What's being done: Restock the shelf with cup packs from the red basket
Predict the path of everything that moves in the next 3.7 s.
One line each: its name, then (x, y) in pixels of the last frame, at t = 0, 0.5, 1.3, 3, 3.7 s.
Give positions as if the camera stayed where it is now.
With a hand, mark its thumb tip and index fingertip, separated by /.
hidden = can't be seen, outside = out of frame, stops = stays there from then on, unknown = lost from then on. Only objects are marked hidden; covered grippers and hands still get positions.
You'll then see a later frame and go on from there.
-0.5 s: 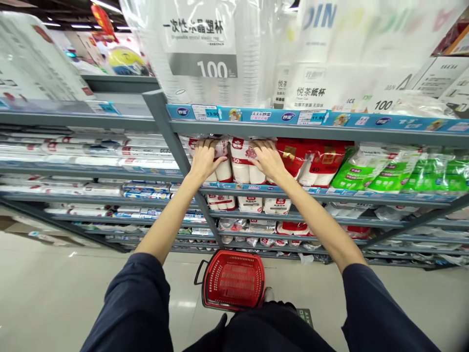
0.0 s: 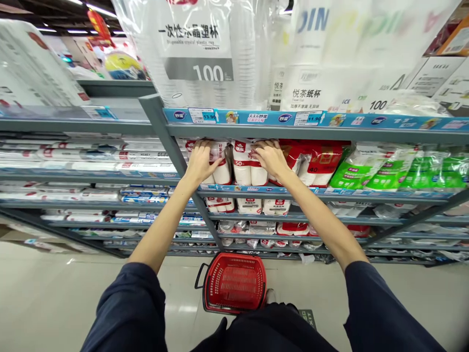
red paper cup pack: (293, 159) (293, 159) (293, 159) (293, 159) (281, 163)
left hand: (220, 158)/(216, 143) (256, 160)/(253, 145) (259, 161)/(254, 150) (255, 270)/(256, 273) (299, 164)/(297, 151)
right hand: (253, 154)/(252, 152) (280, 160)/(284, 144) (287, 164)/(286, 148) unknown

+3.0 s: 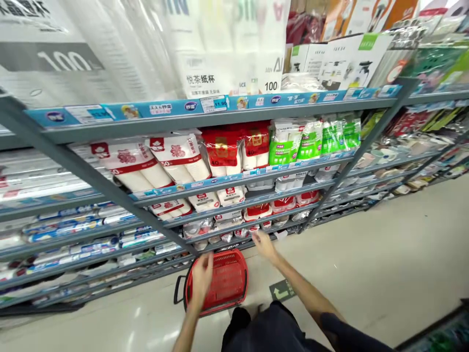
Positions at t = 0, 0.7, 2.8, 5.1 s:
left hand: (214, 257)/(217, 259) (234, 147)/(230, 135) (169, 328)/(173, 329) (262, 195)/(253, 187)

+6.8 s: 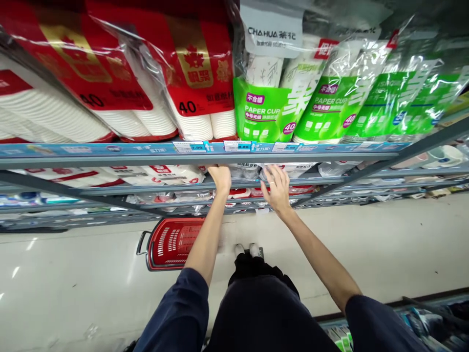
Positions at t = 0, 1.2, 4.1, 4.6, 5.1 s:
clear plastic cup pack: (293, 171) (281, 169) (294, 171) (291, 172) (275, 167)
clear plastic cup pack with red label: (337, 168) (337, 168) (331, 171) (324, 169) (313, 166)
left hand: (219, 157)/(217, 151) (267, 183)/(263, 170) (332, 175)/(314, 162) (305, 178)/(303, 164) (304, 175)/(305, 162)
right hand: (264, 182)/(263, 170) (293, 166)/(304, 159) (335, 172)/(337, 158) (327, 167)/(320, 163) (312, 160)/(313, 156)

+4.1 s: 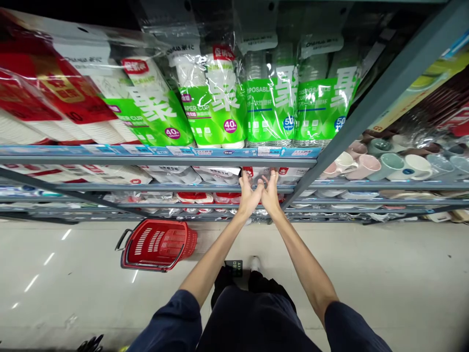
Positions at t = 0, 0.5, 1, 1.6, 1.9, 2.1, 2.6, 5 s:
clear plastic cup pack: (218, 175) (214, 176) (205, 173) (204, 171) (206, 170) (207, 170) (206, 173) (175, 176)
clear plastic cup pack with red label: (261, 177) (253, 176) (244, 175) (248, 175) (246, 176) (246, 175) (239, 178) (192, 176)
left hand: (261, 181)/(247, 168) (221, 182)/(222, 168) (229, 180)/(231, 167) (228, 179)/(228, 163) (230, 176)/(231, 165) (231, 173)/(233, 165) (229, 179)/(232, 168) (51, 223)/(67, 223)
right hand: (260, 178)/(270, 165) (253, 173)/(255, 169) (245, 166)/(254, 163) (253, 169)/(263, 165) (252, 170)/(263, 164) (252, 170)/(263, 164) (252, 185)/(254, 172) (106, 171)/(139, 165)

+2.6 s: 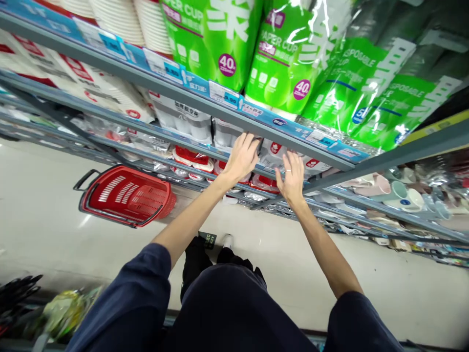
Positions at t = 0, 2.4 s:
clear plastic cup pack: (233, 137) (201, 126)
clear plastic cup pack with red label: (280, 156) (233, 134)
left hand: (256, 154)/(262, 143) outside/(19, 133)
right hand: (279, 168)/(283, 155) (99, 83)/(145, 95)

